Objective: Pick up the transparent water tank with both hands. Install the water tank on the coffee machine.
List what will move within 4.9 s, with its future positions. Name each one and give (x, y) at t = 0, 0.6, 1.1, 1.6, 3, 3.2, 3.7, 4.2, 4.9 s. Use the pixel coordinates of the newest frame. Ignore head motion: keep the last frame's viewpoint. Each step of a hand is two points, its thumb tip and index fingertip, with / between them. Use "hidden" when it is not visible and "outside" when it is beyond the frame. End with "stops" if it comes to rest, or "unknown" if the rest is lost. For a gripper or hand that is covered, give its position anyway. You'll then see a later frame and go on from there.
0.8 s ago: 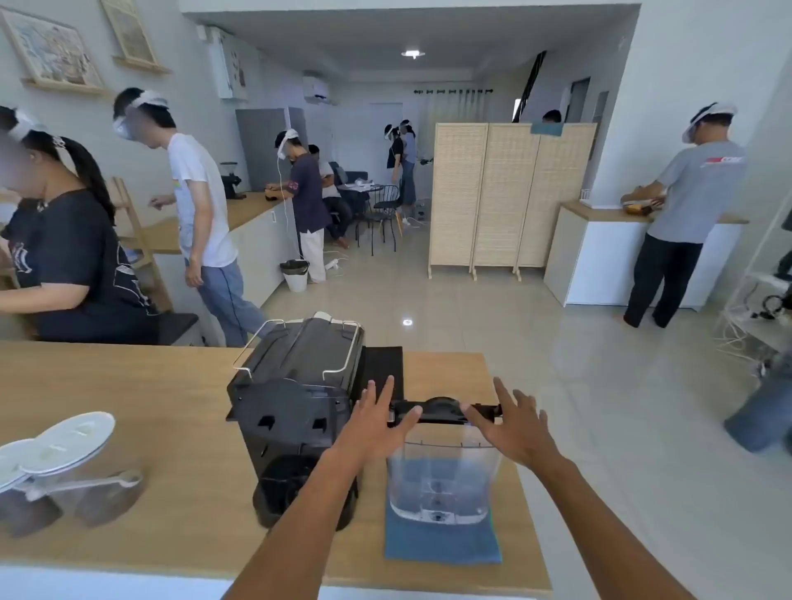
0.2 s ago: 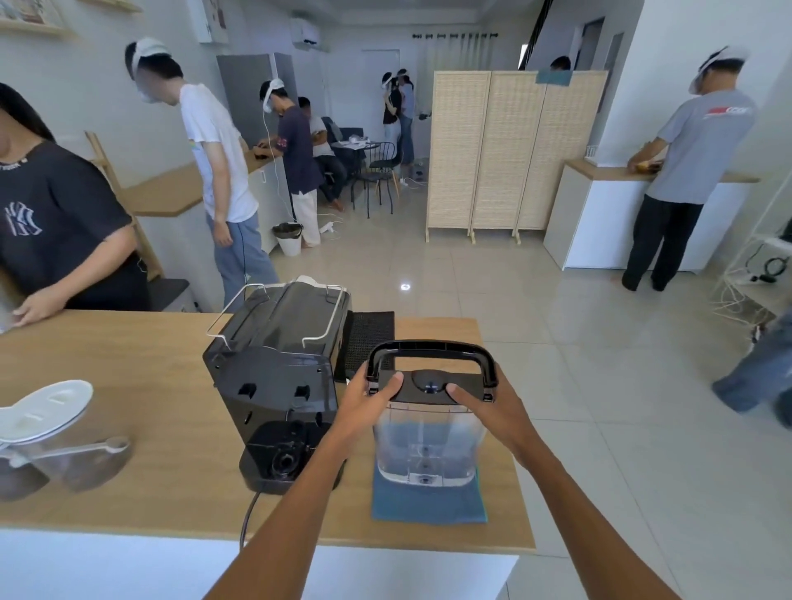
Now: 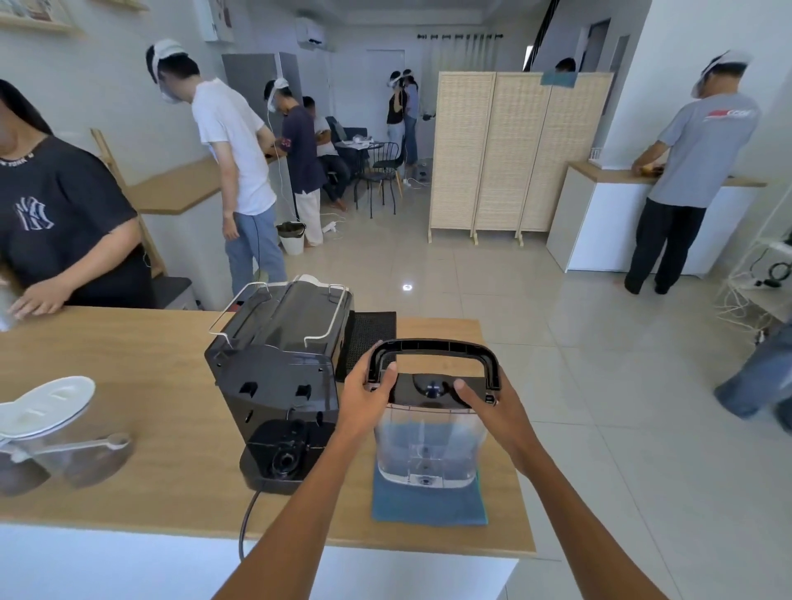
transparent water tank with black lid: (429, 430) (433, 429) (434, 429) (434, 428) (429, 429) (408, 420) (276, 409) (236, 401) (247, 405)
left hand: (394, 364)/(381, 346) (394, 342)/(384, 329) (398, 334)/(401, 333) (394, 343)/(383, 324) (406, 434)/(392, 370) (380, 428)/(361, 359) (274, 418)/(229, 341) (242, 403)/(205, 334) (237, 415)/(216, 345)
right hand: (455, 379)/(472, 354) (483, 348)/(474, 349) (479, 344)/(466, 364) (478, 344)/(477, 342) (450, 435)/(464, 376) (433, 425)/(452, 361) (302, 413)/(334, 348) (266, 397)/(294, 342) (274, 409)/(307, 355)

